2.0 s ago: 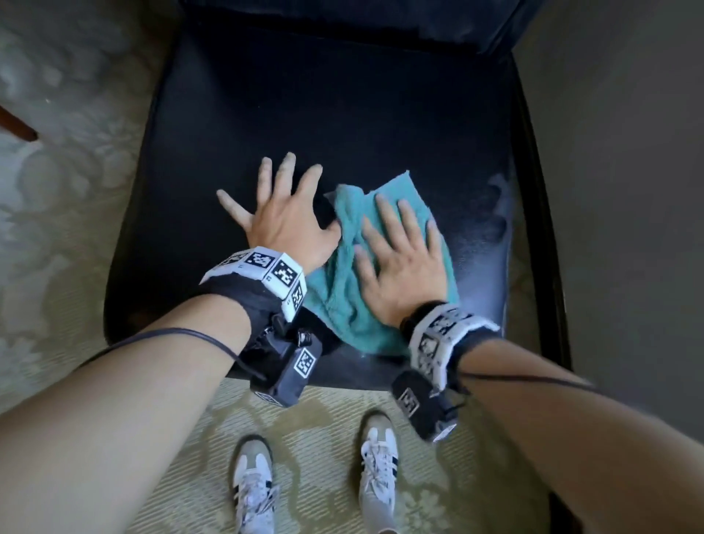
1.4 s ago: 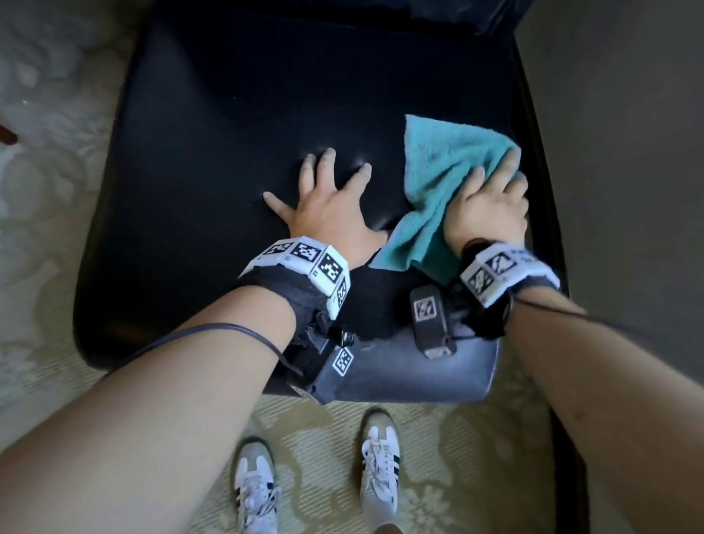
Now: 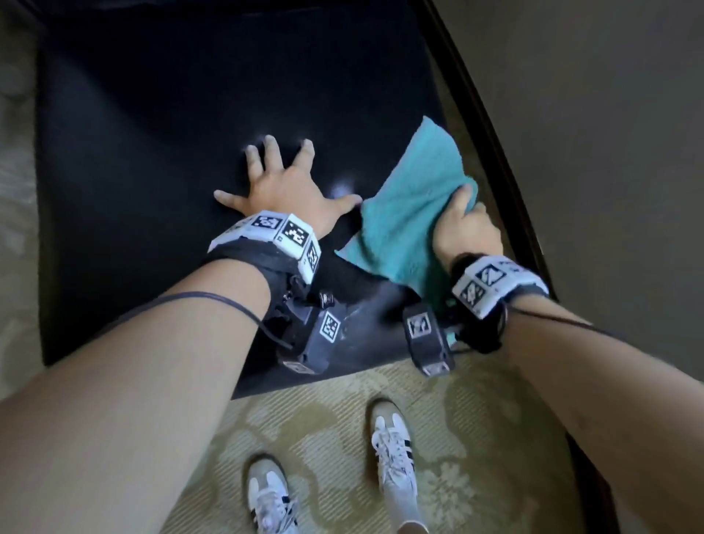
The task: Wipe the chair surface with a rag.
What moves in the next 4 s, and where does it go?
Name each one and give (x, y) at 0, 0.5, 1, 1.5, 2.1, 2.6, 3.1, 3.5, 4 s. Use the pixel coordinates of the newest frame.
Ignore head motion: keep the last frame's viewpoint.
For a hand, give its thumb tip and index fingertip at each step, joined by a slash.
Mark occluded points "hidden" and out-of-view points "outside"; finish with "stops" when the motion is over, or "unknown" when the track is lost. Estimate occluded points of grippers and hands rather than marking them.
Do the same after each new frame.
teal cleaning rag: (412, 215) (430, 225) (451, 210) (430, 220) (423, 129) (436, 123) (451, 147) (443, 186) (408, 273)
black leather swivel chair: (253, 165) (261, 168) (265, 184) (275, 174) (257, 155) (246, 153) (263, 158) (276, 164) (275, 166)
left hand: (361, 194)/(309, 140) (361, 193)/(306, 141) (363, 167)/(297, 132) (370, 211)/(330, 136) (377, 186)/(323, 120) (376, 182)/(320, 119) (377, 190)/(321, 123) (378, 186)/(322, 122) (376, 193)/(321, 127)
right hand: (470, 185)/(469, 208) (494, 220)/(477, 235) (509, 196)/(500, 207) (446, 213)/(454, 213) (442, 123)/(489, 142) (478, 114)/(492, 130) (472, 149)/(478, 168) (457, 187)/(473, 194) (412, 281)/(446, 264)

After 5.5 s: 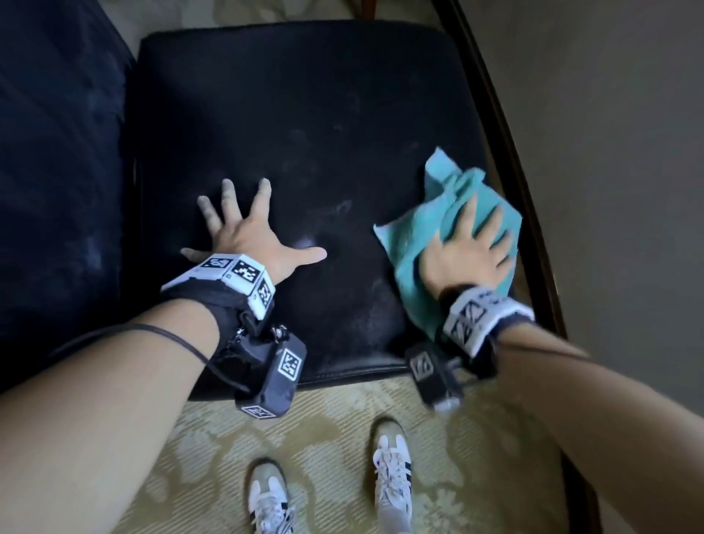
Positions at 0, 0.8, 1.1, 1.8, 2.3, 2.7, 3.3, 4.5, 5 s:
teal cleaning rag: (445, 237) (329, 231) (347, 172) (304, 156) (266, 101) (199, 115) (252, 92) (147, 195) (170, 293)
black leather swivel chair: (275, 198) (256, 200) (274, 194) (300, 176) (285, 156) (283, 150) (303, 152) (278, 171) (276, 188)
left hand: (326, 255)/(268, 181) (289, 246)/(270, 180) (266, 259)/(279, 167) (75, 199)/(121, 224) (72, 148)/(126, 187) (58, 96)/(94, 141) (111, 48)/(131, 95) (29, 218)/(97, 230) (57, 330)/(128, 330)
right hand: (431, 220)/(469, 199) (288, 245)/(289, 201) (334, 143)/(364, 110) (297, 133)/(328, 101) (251, 68)/(284, 42) (174, 97)/(171, 59) (214, 90)/(225, 51) (81, 232)/(97, 227) (108, 350)/(117, 333)

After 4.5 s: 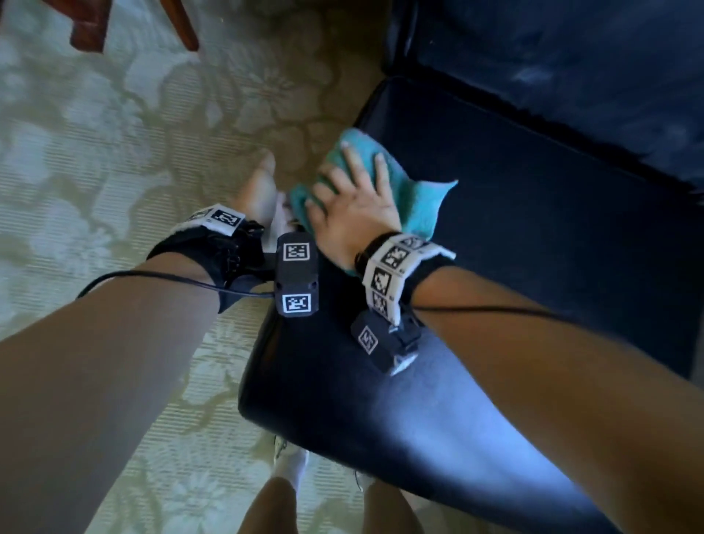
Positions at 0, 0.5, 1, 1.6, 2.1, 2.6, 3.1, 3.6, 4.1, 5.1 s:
teal cleaning rag: (374, 198) (343, 302) (337, 375) (440, 397) (538, 387) (611, 408) (603, 417) (625, 318) (532, 184) hidden
black leather swivel chair: (484, 242) (472, 372) (452, 527) outside (656, 515) (700, 532) outside outside outside outside
left hand: (272, 157)/(300, 189) (232, 267)/(269, 290) (221, 313)/(270, 331) (366, 308)/(334, 303) (471, 289)/(406, 249) (542, 356)/(521, 290) (568, 366)/(546, 306) (583, 242)/(564, 194) (490, 123)/(483, 123) unknown
right hand: (308, 201)/(310, 193) (273, 324)/(273, 300) (268, 394)/(267, 356) (419, 391)/(432, 342) (558, 368)/(580, 331) (658, 421)/(695, 412) (691, 448)/(662, 436) outside/(693, 295) (492, 172)/(493, 139) unknown

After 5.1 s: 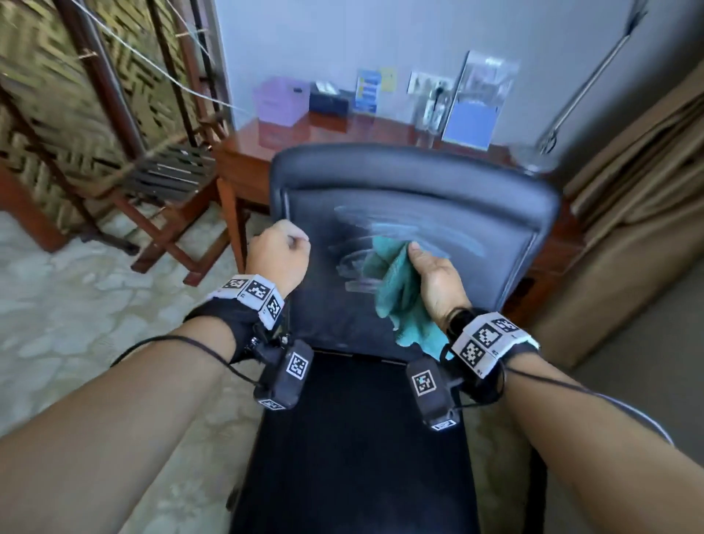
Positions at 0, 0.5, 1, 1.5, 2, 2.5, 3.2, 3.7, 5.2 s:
teal cleaning rag: (401, 288) (401, 171) (377, 149) (356, 150) (356, 155) (336, 173) (327, 161) (382, 161) (520, 195)
black leather swivel chair: (385, 336) (385, 336) (376, 306) (397, 306) (396, 304) (400, 306) (392, 304) (395, 303) (404, 304)
left hand: (296, 242)/(308, 244) (249, 109)/(266, 119) (316, 130)/(299, 158) (309, 133)/(310, 159) (308, 149)/(313, 159) (310, 155)/(321, 175) (284, 161)/(303, 162) (282, 153)/(309, 169) (423, 122)/(409, 157)
right hand: (404, 243)/(388, 263) (428, 89)/(416, 110) (403, 94)/(416, 77) (318, 146)/(319, 130) (325, 161)/(321, 137) (310, 203)/(299, 179) (283, 154)/(297, 152) (368, 154)/(377, 135) (519, 178)/(529, 167)

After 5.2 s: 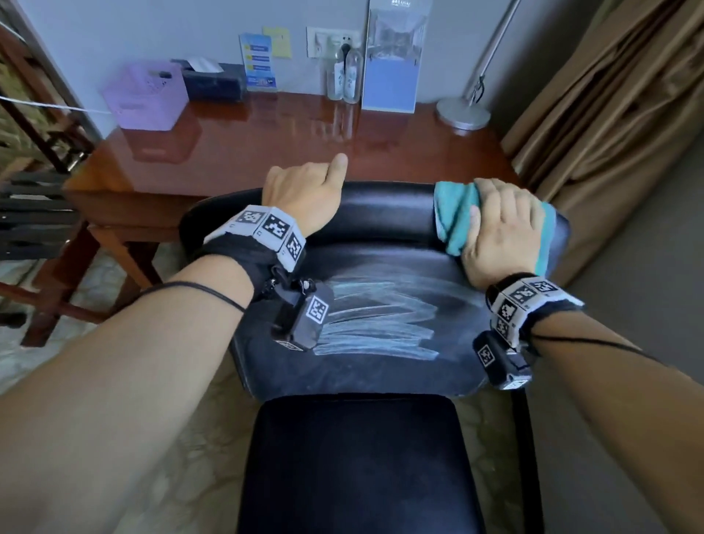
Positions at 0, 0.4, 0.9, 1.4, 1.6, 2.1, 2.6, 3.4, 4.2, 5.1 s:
teal cleaning rag: (484, 224) (455, 227) (498, 238) (568, 237) (559, 242) (585, 257) (594, 278) (573, 294) (298, 263) (252, 285)
black leather swivel chair: (368, 352) (385, 353) (399, 360) (422, 355) (420, 349) (428, 361) (427, 362) (415, 362) (369, 355) (338, 352)
left hand: (341, 152)/(333, 193) (361, 154)/(347, 189) (478, 154)/(446, 195) (480, 161)/(455, 205) (485, 162)/(457, 200) (509, 171)/(477, 206) (503, 174)/(477, 212) (496, 174)/(472, 204) (293, 170)/(263, 209) (198, 206)/(228, 242)
right hand: (481, 206)/(488, 183) (429, 226)/(439, 180) (448, 230)/(463, 186) (595, 210)/(580, 227) (559, 200)/(550, 227) (641, 253)/(642, 256) (620, 281)/(645, 278) (581, 309)/(607, 291) (273, 268)/(275, 245) (222, 303)/(211, 266)

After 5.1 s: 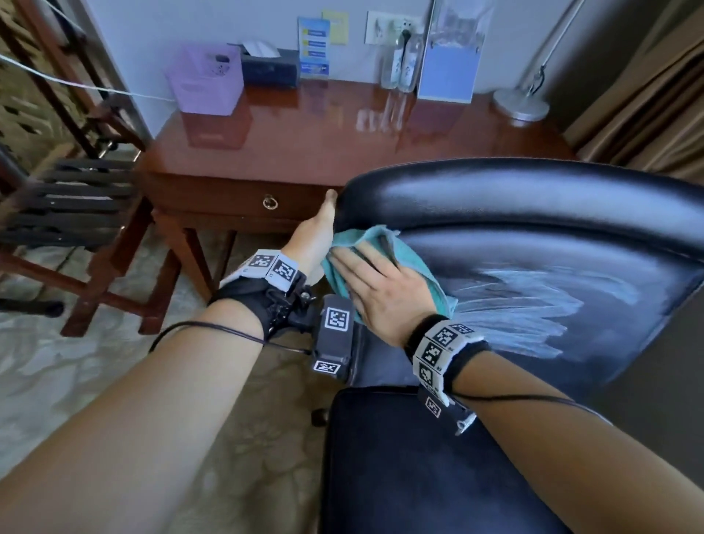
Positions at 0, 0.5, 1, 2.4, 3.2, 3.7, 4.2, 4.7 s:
teal cleaning rag: (383, 270) (414, 236) (453, 248) (502, 305) (532, 279) (467, 262) (476, 274) (451, 327)
black leather swivel chair: (484, 341) (502, 346) (527, 348) (581, 378) (562, 367) (538, 357) (532, 364) (530, 374)
left hand: (335, 184)/(348, 224) (360, 174)/(402, 212) (426, 179)/(455, 203) (488, 221)/(495, 212) (463, 226)/(471, 216) (423, 222)/(459, 243) (407, 243)/(446, 265) (432, 261)/(456, 283)
right hand: (352, 288)/(337, 249) (382, 249)/(372, 209) (414, 256)/(413, 215) (485, 300)/(505, 268) (517, 264)/(557, 234) (453, 243)/(461, 204) (480, 258)/(485, 226) (450, 305)/(465, 279)

